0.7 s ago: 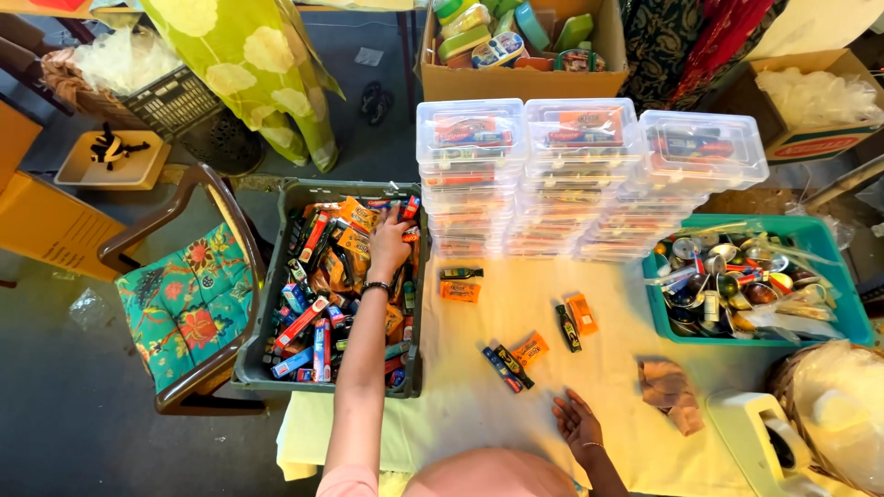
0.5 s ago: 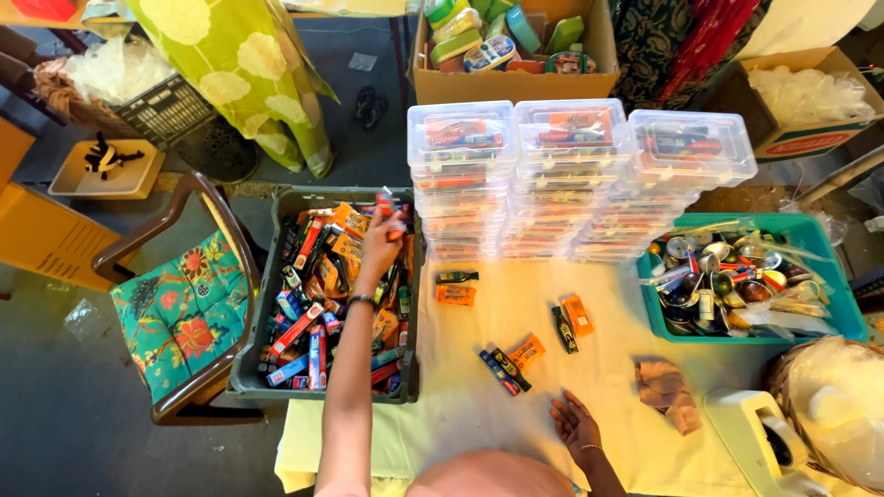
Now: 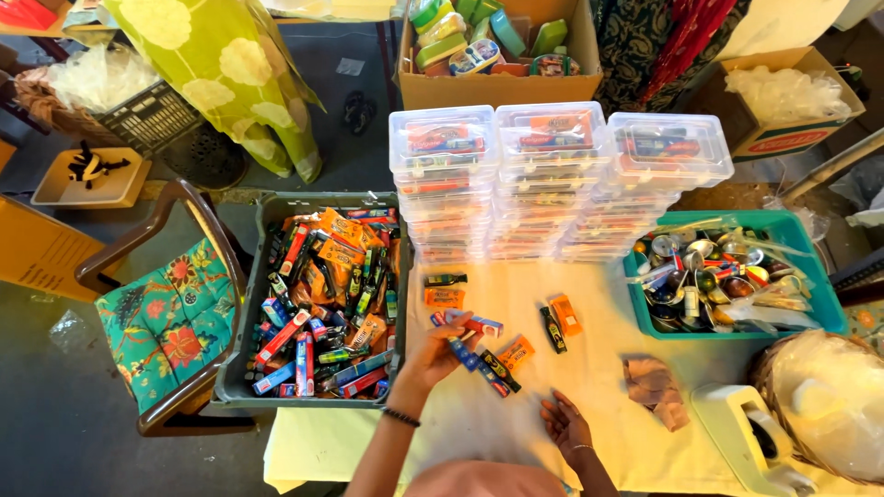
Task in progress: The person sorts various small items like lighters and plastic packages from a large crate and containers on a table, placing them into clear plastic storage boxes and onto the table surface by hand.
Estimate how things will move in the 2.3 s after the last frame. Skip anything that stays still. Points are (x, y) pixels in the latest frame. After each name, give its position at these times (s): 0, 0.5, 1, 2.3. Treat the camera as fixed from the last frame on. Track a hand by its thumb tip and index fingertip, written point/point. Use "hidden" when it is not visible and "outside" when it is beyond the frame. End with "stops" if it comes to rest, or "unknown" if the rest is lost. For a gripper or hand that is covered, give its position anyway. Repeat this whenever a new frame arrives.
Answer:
red toothpaste box: (460, 326) (430, 299) stops
red and blue toothpaste box: (479, 324) (468, 343) (556, 334) (556, 334)
bunch of blue box, black box and orange packet: (500, 366) (500, 366) (500, 366) (434, 373)
left hand: (462, 329)/(471, 313) (458, 321)/(458, 321) (526, 329)/(531, 326) (461, 399)/(450, 364)
right hand: (563, 403)/(556, 392) (564, 410)/(556, 399) (562, 407)/(553, 397) (565, 439)/(554, 440)

